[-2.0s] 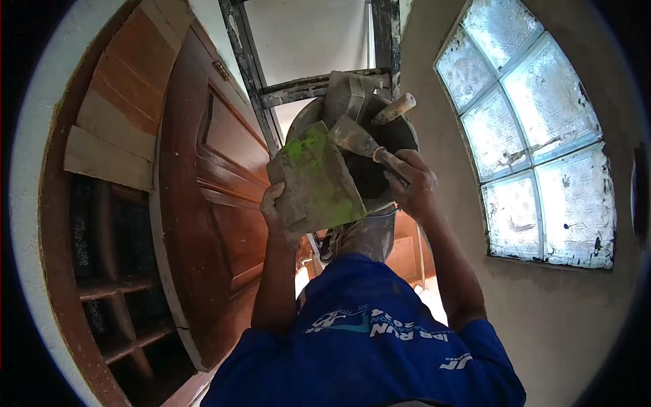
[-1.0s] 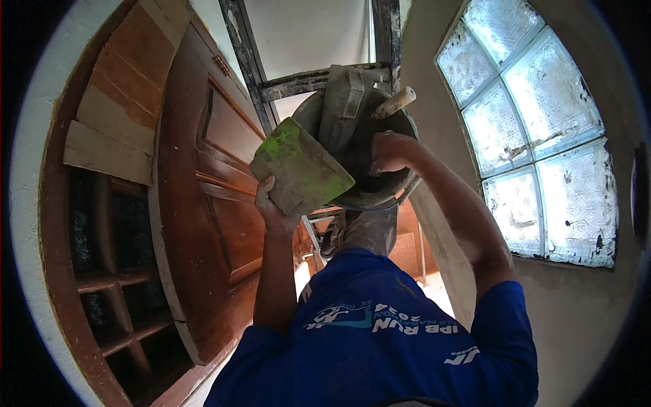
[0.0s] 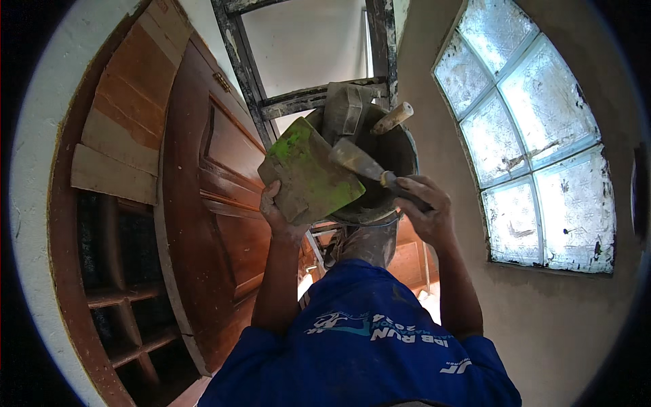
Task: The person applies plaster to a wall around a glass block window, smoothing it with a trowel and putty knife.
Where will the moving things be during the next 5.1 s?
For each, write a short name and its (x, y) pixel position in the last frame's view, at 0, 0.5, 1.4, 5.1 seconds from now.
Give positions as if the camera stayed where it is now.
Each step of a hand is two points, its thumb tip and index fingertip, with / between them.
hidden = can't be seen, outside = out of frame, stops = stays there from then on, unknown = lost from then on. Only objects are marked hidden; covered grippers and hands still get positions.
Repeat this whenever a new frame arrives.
green plastering float: (310, 173) (315, 186) (473, 21) (542, 7)
metal putty knife: (376, 174) (372, 155) hidden (389, 183)
left hand: (275, 184)/(290, 158) (279, 196)/(295, 170) (469, 49)/(460, 11) outside
right hand: (398, 202)/(400, 181) (388, 181)/(391, 163) (539, 104)/(548, 58) unknown

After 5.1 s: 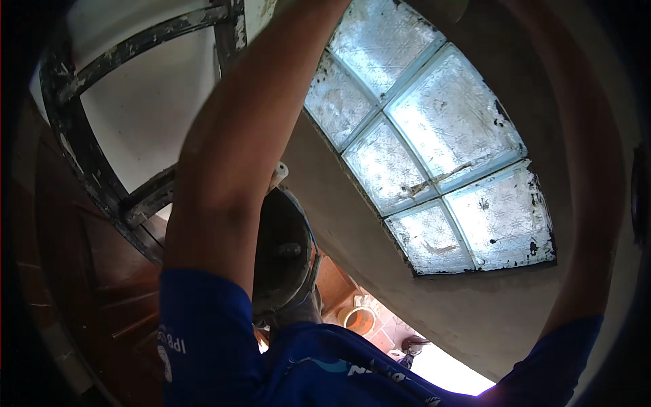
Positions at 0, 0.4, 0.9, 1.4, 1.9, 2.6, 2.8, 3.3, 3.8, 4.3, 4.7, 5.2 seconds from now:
green plastering float: (446, 8) (416, 4) outside outside outside (572, 57) outside outside outside outside outside outside
right hand: outside outside outside (346, 291)/(350, 266) (360, 344)/(364, 336) (356, 313)/(360, 305) (358, 322)/(361, 315) (358, 337)/(360, 331) (362, 324)/(364, 317) (361, 325)/(362, 318) (361, 320)/(362, 314) (358, 316)/(359, 310)

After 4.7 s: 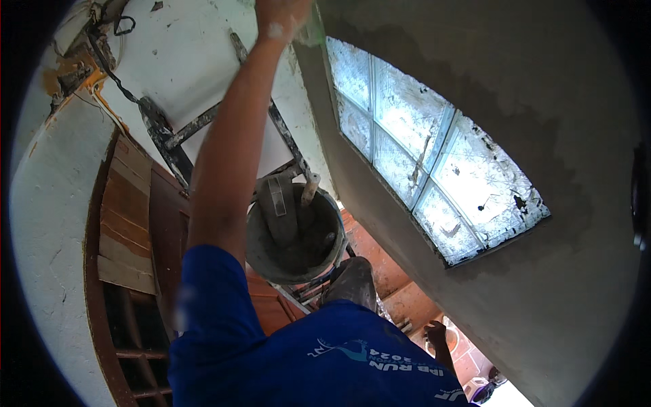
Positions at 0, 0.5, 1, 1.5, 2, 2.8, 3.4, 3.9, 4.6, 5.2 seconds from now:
green plastering float: (308, 20) (317, 24) (318, 18) (316, 26) (324, 22) (472, 40) (572, 104) (371, 57) (481, 149) (552, 187)
left hand: outside outside outside (329, 13)/(318, 12) outside (484, 49)/(455, 43) (582, 149)/(579, 101) (424, 78)/(372, 61) (564, 120)/(493, 45) (627, 151)/(608, 92)
right hand: (423, 327)/(427, 322) (421, 323)/(425, 319) (423, 323)/(427, 316) (420, 321)/(423, 316) (501, 290)/(517, 278) unknown

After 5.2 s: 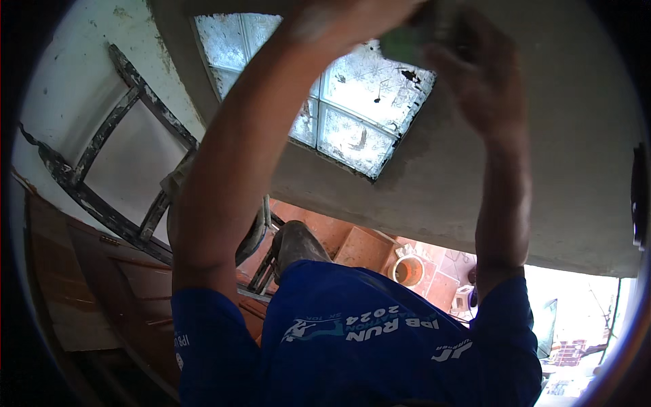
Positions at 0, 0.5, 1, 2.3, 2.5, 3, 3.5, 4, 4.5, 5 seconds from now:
green plastering float: (422, 33) (499, 62) (481, 75) (505, 85) (535, 95) (586, 56) (518, 55) (304, 122) (225, 227) (202, 232)
left hand: outside (569, 21)/(535, 3) (534, 27)/(496, 0) (538, 61)/(498, 35) (577, 76)/(540, 48) (546, 72)/(514, 35) (542, 72)/(519, 52) (171, 149)/(173, 128) (141, 173)/(139, 180) (151, 179)/(155, 181)
right hand: (436, 53)/(456, 18) (518, 69)/(521, 64) (491, 76)/(493, 65) (516, 86)/(510, 65) (532, 101)/(531, 88) (569, 132)/(573, 99) (549, 114)/(556, 95) (364, 176)/(355, 133) (221, 222)/(217, 219) (247, 222)/(247, 219)

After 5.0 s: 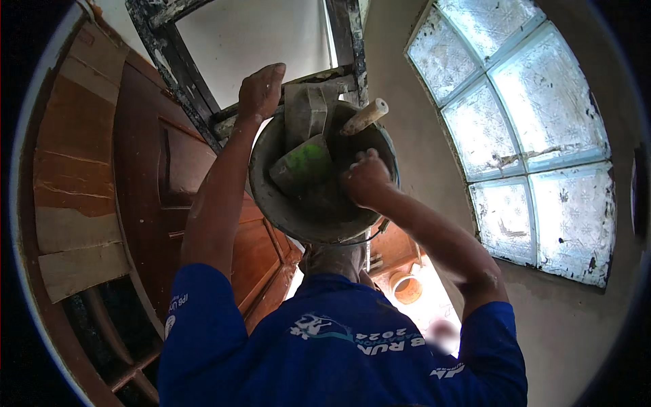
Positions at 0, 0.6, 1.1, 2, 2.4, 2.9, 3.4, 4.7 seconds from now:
metal putty knife: (351, 175) (406, 196) (460, 187) (408, 175) (422, 187) (445, 186) (405, 160) (405, 176)
left hand: (278, 65)/(278, 66) (300, 86)/(282, 75) (304, 83)/(284, 77) (305, 94)/(287, 73) (308, 96)/(293, 69) (305, 99)/(291, 79) (306, 90)/(292, 82) (304, 79)/(280, 81)
right hand: (353, 187)/(355, 183) (426, 211)/(417, 214) (448, 228)/(465, 201) (419, 204)/(422, 183) (429, 204)/(431, 189) (434, 213)/(441, 196) (433, 185)/(426, 175) (410, 185)/(416, 171)

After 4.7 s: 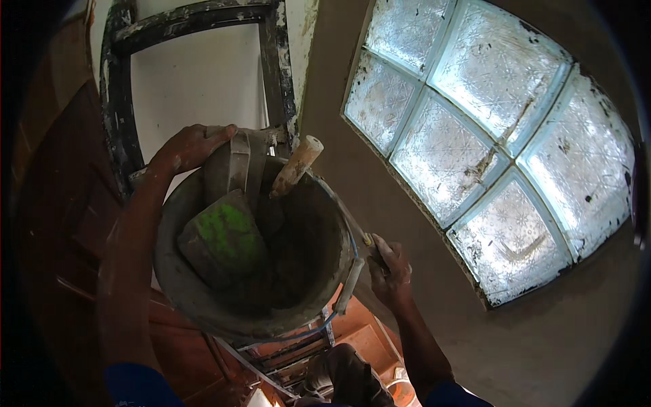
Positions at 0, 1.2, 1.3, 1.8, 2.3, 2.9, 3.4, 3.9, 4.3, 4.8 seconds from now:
metal putty knife: (362, 234) outside outside outside outside hidden hidden hidden hidden hidden
right hand: (373, 259)/(376, 238) outside outside outside outside outside outside outside outside outside

